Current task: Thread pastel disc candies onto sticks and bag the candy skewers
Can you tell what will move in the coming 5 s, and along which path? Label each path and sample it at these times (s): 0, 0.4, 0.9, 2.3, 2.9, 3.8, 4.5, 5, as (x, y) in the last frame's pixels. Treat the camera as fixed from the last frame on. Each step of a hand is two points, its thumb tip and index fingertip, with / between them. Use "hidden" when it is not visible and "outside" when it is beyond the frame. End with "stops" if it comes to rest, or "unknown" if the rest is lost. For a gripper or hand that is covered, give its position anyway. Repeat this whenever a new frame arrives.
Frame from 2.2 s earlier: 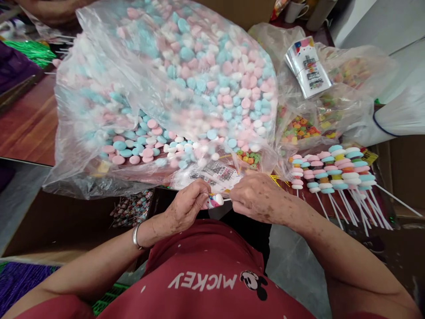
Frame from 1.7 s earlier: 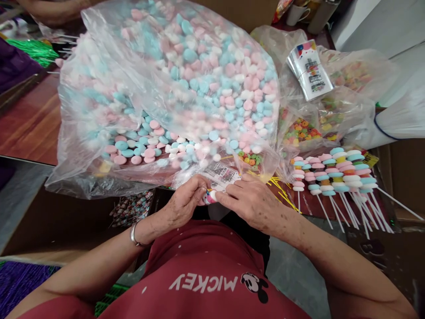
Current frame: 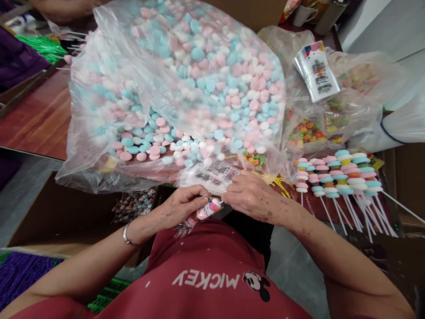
pastel candy skewer: (205, 211) (209, 208) (205, 197) (222, 240) (214, 269) (212, 262) (215, 255) (217, 251)
clear printed candy sleeve: (198, 215) (209, 208) (208, 196) (219, 245) (210, 272) (208, 266) (211, 260) (213, 257)
left hand: (211, 199)/(206, 206) (211, 198)/(206, 206) (207, 188)/(204, 195) (226, 221)/(223, 216) (240, 258)/(236, 249) (242, 251)/(230, 253) (242, 253)/(238, 257) (235, 237)/(225, 237)
right hand: (225, 199)/(232, 204) (218, 200)/(224, 208) (228, 186)/(232, 192) (235, 224)/(231, 221) (233, 256)/(228, 245) (258, 229)/(245, 223) (244, 246)/(247, 255) (286, 189)/(279, 188)

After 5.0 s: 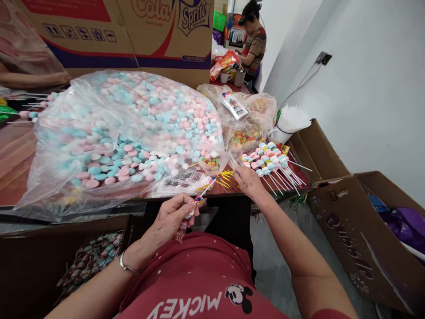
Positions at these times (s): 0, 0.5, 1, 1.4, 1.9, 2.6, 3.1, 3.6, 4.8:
pastel candy skewer: (187, 220) (178, 223) (181, 223) (182, 221) (175, 223) (180, 213) (178, 213) (167, 230) (148, 176)
clear printed candy sleeve: (185, 225) (176, 228) (180, 226) (181, 224) (174, 227) (179, 217) (177, 217) (164, 231) (148, 173)
gold twist tie: hidden hidden hidden hidden hidden (187, 187) (186, 189) hidden (145, 198)
left hand: (198, 203)/(193, 211) (191, 204)/(185, 211) (195, 202)/(189, 209) (195, 201)/(189, 207) (188, 203)/(182, 209) (191, 190)/(190, 194) (186, 187)/(181, 193) (188, 226)/(190, 226) (144, 190)/(160, 192)
right hand: (236, 173)/(233, 176) (232, 169)/(231, 172) (239, 167)/(236, 166) (241, 177)/(237, 179) (237, 183)/(236, 186) (195, 187)/(193, 193) (191, 189)/(190, 197) (185, 219)/(191, 222) (147, 201)/(150, 207)

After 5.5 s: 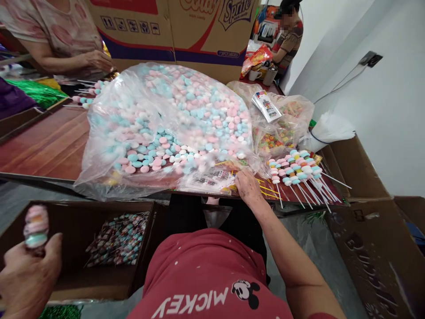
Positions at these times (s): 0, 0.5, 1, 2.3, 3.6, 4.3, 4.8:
clear printed candy sleeve: (209, 182) (211, 183) (215, 196) (212, 201) (193, 208) stops
pastel candy skewer: (274, 171) (274, 171) (274, 171) (274, 171) (231, 190) stops
right hand: (236, 176)/(235, 182) (231, 186)/(225, 184) (224, 195)/(222, 188) (221, 199)/(222, 179) (259, 194)/(250, 191) (261, 188)/(254, 187) (261, 188)/(253, 187)

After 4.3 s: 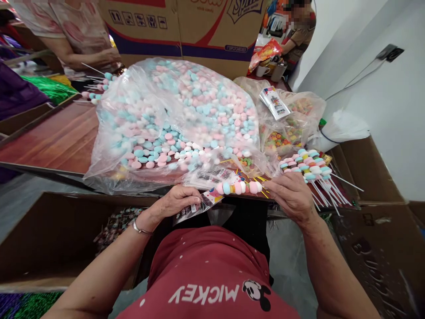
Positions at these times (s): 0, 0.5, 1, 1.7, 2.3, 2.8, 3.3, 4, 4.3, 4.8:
clear printed candy sleeve: (196, 206) (196, 206) (193, 208) (196, 210) (197, 212) (195, 218) (202, 217) (202, 231) (205, 232) (199, 227)
pastel candy skewer: (239, 188) (239, 188) (236, 194) (234, 202) (228, 199) (225, 205) (226, 205) (218, 213) (218, 211) (213, 215)
left hand: (203, 201)/(200, 207) (202, 200)/(196, 210) (202, 201)/(194, 212) (205, 204)/(200, 210) (209, 209)/(206, 214) (208, 217)/(205, 221) (213, 215)/(215, 215) (224, 225)/(224, 213) (229, 222)/(228, 205) (215, 238)/(207, 224)
right hand: (268, 187)/(261, 186) (268, 187)/(260, 186) (265, 193)/(258, 193) (257, 195)/(254, 199) (249, 193)/(246, 196) (247, 195)/(245, 197) (246, 197)/(247, 203) (230, 204)/(234, 208) (226, 203)/(230, 205) (229, 202)/(230, 207)

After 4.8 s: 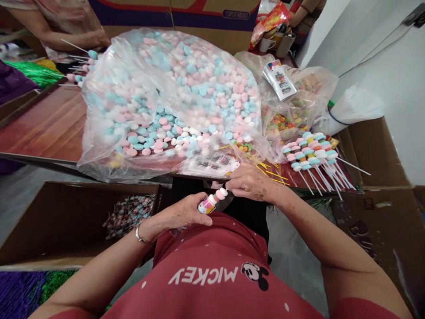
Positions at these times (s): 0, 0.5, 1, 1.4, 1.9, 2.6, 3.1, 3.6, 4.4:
clear printed candy sleeve: (199, 212) (211, 200) (201, 203) (202, 203) (205, 197) (212, 199) (203, 204) (206, 196) (212, 190)
pastel candy skewer: (212, 200) (213, 199) (209, 197) (210, 197) (211, 193) (213, 197) (208, 200) (210, 195) (213, 188)
left hand: (214, 222)/(207, 209) (220, 210)/(217, 198) (209, 219)/(199, 208) (208, 222)/(202, 208) (214, 211)/(206, 201) (219, 211)/(215, 199) (206, 225)/(200, 210) (212, 211)/(204, 201) (224, 198)/(217, 191)
right hand: (229, 187)/(230, 192) (220, 194)/(224, 200) (224, 186)/(228, 191) (225, 187)/(230, 191) (229, 185)/(231, 191) (218, 193)/(222, 195) (222, 190)/(222, 191) (226, 188)/(228, 192) (224, 178)/(226, 180)

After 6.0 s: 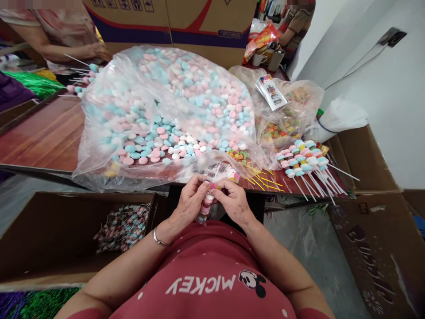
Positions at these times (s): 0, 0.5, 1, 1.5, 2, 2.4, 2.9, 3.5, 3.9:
clear printed candy sleeve: (206, 205) (197, 218) (193, 220) (199, 228) (206, 220) (211, 215) (211, 219) stops
pastel candy skewer: (207, 203) (200, 216) (195, 217) (201, 226) (208, 218) (213, 213) (212, 216) stops
left hand: (211, 183)/(209, 185) (216, 198)/(213, 204) (215, 202)/(205, 213) (223, 211)/(212, 221) (222, 213)/(219, 220) (223, 203)/(220, 213) (227, 203)/(222, 209) (225, 204)/(220, 209) (223, 202)/(218, 208)
right hand: (212, 191)/(215, 194) (213, 201)/(210, 196) (221, 193)/(213, 189) (225, 212)/(217, 206) (230, 204)/(231, 211) (259, 177)/(259, 180) (268, 179)/(265, 180) (253, 171)/(253, 163) (270, 174)/(266, 171)

